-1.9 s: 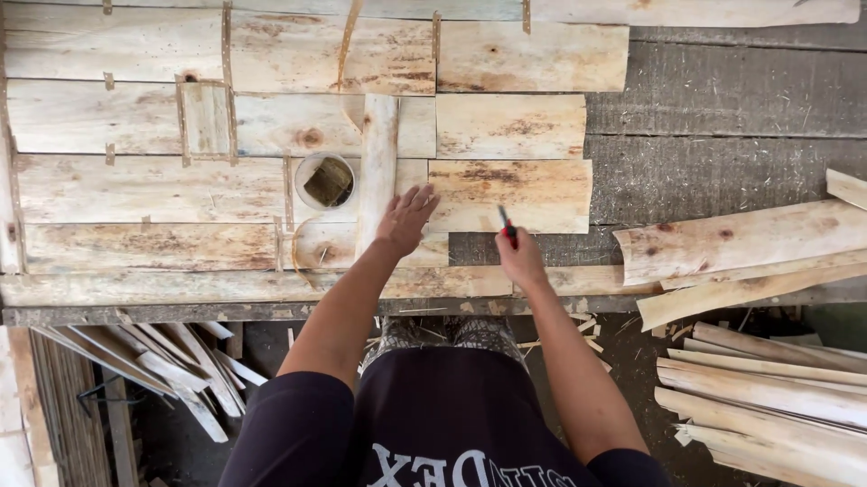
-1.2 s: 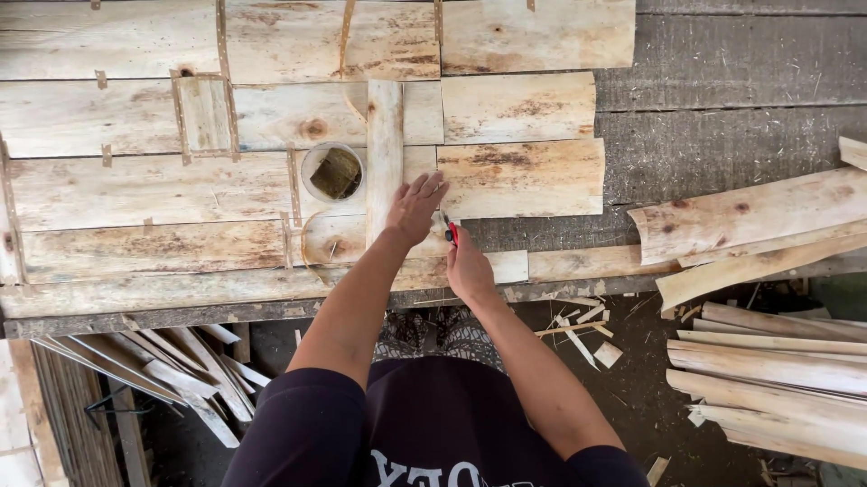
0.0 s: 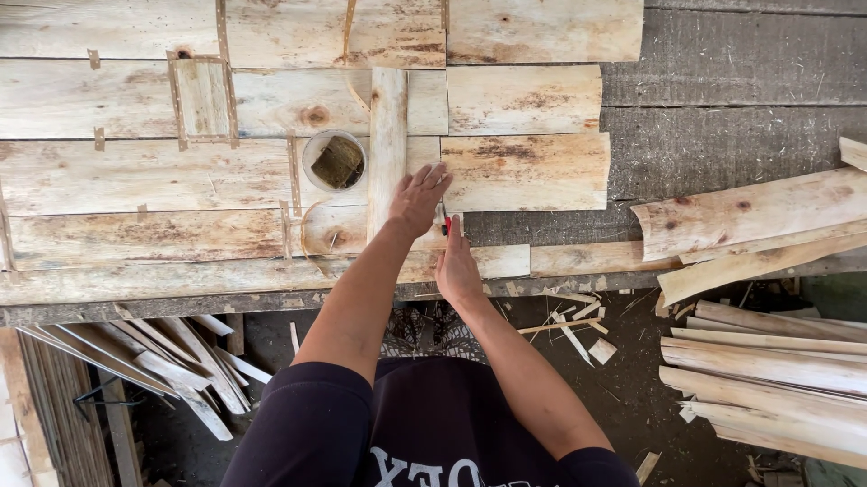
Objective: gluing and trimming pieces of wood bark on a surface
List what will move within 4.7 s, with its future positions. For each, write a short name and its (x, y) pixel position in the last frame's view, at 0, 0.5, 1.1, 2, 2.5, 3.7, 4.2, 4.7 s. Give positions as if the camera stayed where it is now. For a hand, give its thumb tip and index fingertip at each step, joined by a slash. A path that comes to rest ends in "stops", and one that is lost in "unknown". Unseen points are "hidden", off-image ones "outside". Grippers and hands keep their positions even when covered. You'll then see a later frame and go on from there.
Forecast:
red utility knife: (446, 222) (445, 220) (443, 221) (442, 227) (444, 234) (443, 246) stops
left hand: (433, 212)/(451, 174) (432, 213)/(451, 174) (425, 204)/(450, 173) (425, 201)/(448, 170) (416, 216)/(438, 185) (413, 256)/(431, 223) stops
right hand: (442, 255)/(459, 216) (441, 253)/(459, 215) (436, 256)/(457, 210) (435, 253)/(455, 216) (434, 263)/(456, 221) (439, 269)/(458, 231) (438, 272)/(458, 233) (437, 278)/(457, 237)

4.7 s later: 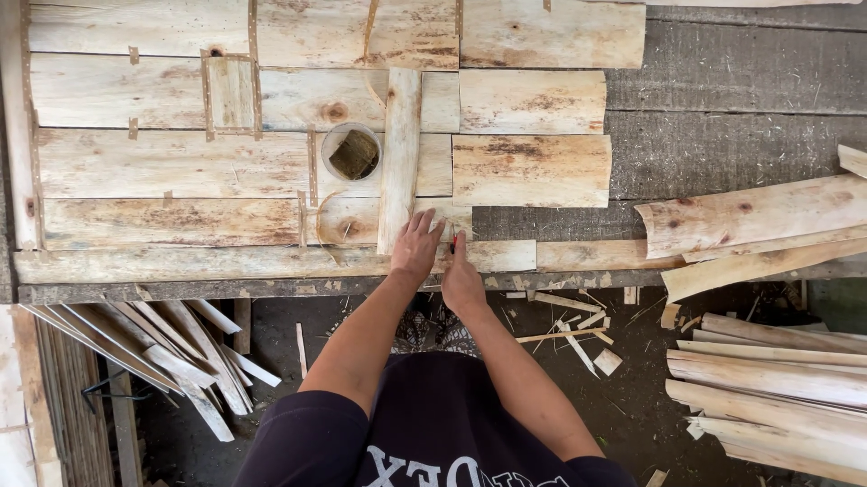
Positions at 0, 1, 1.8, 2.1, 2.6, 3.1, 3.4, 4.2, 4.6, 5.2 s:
red utility knife: (454, 243) (457, 259) (464, 219) (461, 215) (459, 215) (458, 214) (457, 220) (457, 235) (457, 239) (459, 251)
right hand: (449, 269)/(468, 231) (453, 288)/(472, 251) (459, 240)/(479, 203) (455, 235)/(474, 201) (454, 237)/(472, 202) (453, 233)/(473, 201) (451, 244)/(471, 205) (455, 261)/(472, 224) (453, 266)/(472, 229) (457, 275)/(473, 240)

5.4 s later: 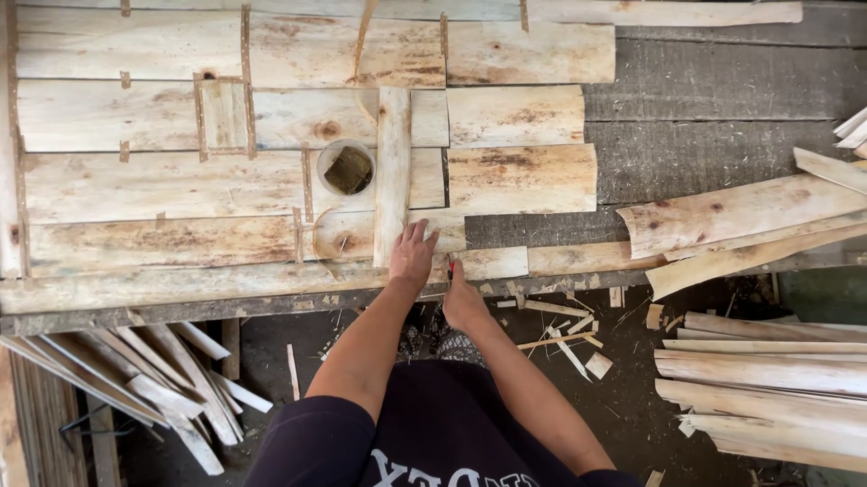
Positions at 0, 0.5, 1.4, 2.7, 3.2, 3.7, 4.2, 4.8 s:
red utility knife: (451, 268) (450, 230) (444, 234) (470, 252) (450, 191) (468, 208) (470, 209) (447, 230)
rectangular bark sheet with dark brown streaks: (522, 180) (522, 180) (522, 180) (522, 180) (531, 181) (541, 183) stops
right hand: (450, 290)/(465, 257) (448, 255)/(464, 222) (444, 261)/(458, 225) (464, 269)/(475, 250) (448, 209)/(451, 201) (461, 218)/(464, 219) (466, 217)/(465, 218) (447, 251)/(454, 241)

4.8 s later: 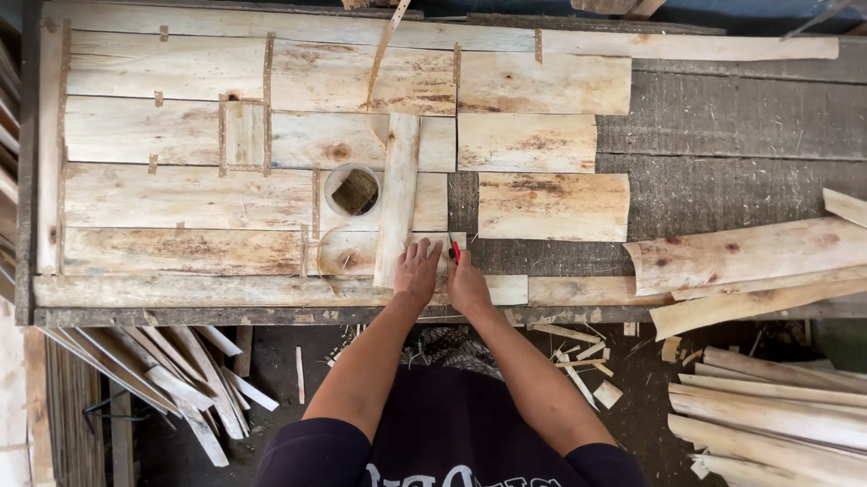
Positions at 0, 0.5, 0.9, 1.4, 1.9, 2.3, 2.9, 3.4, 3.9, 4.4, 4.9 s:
red utility knife: (454, 249) (450, 254) (449, 261) (450, 279) (452, 249) (451, 253) (450, 268) (475, 244) (477, 234) (476, 231) (492, 235)
right hand: (452, 270)/(460, 260) (446, 281)/(459, 263) (443, 287)/(459, 268) (449, 300)/(462, 285) (449, 268)/(459, 260) (448, 271)/(458, 262) (448, 290)/(460, 279) (460, 259)/(473, 260) (463, 248)/(472, 247) (459, 247)/(469, 245) (476, 250)/(482, 245)

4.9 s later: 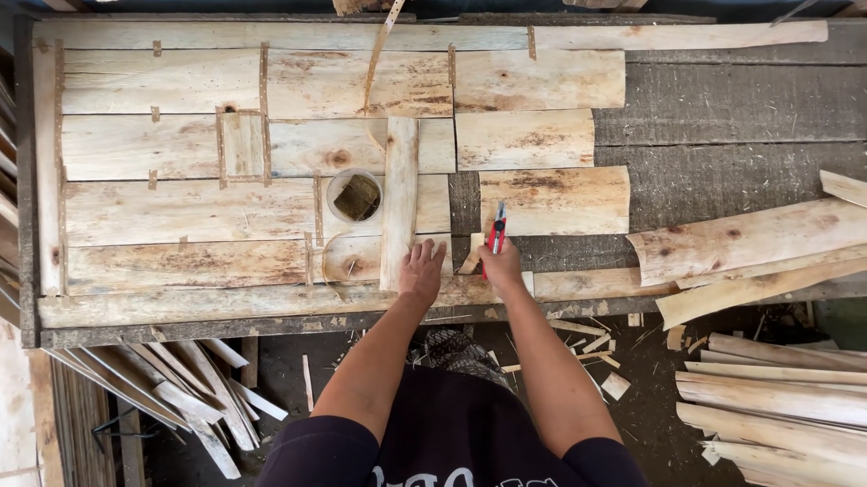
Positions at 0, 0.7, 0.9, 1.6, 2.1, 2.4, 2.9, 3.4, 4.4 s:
red utility knife: (497, 234) (443, 302) (445, 291) (415, 281) (410, 278) (410, 276) (411, 277) (415, 276) (421, 276)
long narrow pale bark strip: (400, 203) (391, 205) (385, 209) (376, 210) stops
small bark offcut: (473, 253) (420, 353) (392, 336) stops
left hand: (430, 272)/(443, 241) (378, 281)/(387, 260) (391, 288)/(394, 267) (396, 293)/(389, 263) (395, 292)/(387, 262) (392, 292)/(390, 260) (390, 292)/(389, 261) (386, 294)/(395, 265) (385, 293)/(395, 266)
right hand: (482, 250)/(488, 245) (441, 328)/(443, 321) (442, 306)/(451, 302) (421, 282)/(412, 274) (418, 280)/(408, 276) (418, 279)/(409, 276) (423, 276)/(406, 274) (424, 279)/(411, 277) (430, 276)/(416, 278)

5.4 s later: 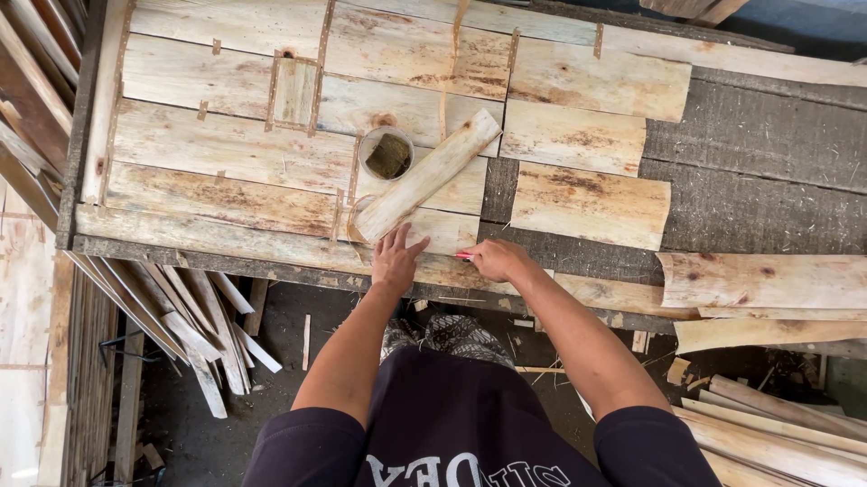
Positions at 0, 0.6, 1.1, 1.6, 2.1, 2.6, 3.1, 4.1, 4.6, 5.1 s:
red utility knife: (463, 256) (473, 257) (486, 258) (505, 258) (484, 255) (470, 260) (477, 306) (541, 274) (647, 233) (666, 224)
left hand: (414, 264)/(428, 240) (413, 265)/(428, 240) (413, 265)/(429, 239) (415, 263)/(430, 251) (417, 264)/(424, 261) (417, 265)/(421, 266) (405, 262)/(416, 260) (466, 258)/(457, 231) (521, 232)/(513, 208) (505, 217)/(504, 195)
right hand: (475, 258)/(463, 258) (486, 257)/(476, 258) (498, 261)/(489, 261) (515, 267)/(507, 262) (477, 266)/(489, 264) (470, 270)/(476, 263) (476, 315)/(479, 316) (531, 278)/(538, 286) (630, 239)/(641, 243) (650, 233)/(656, 230)

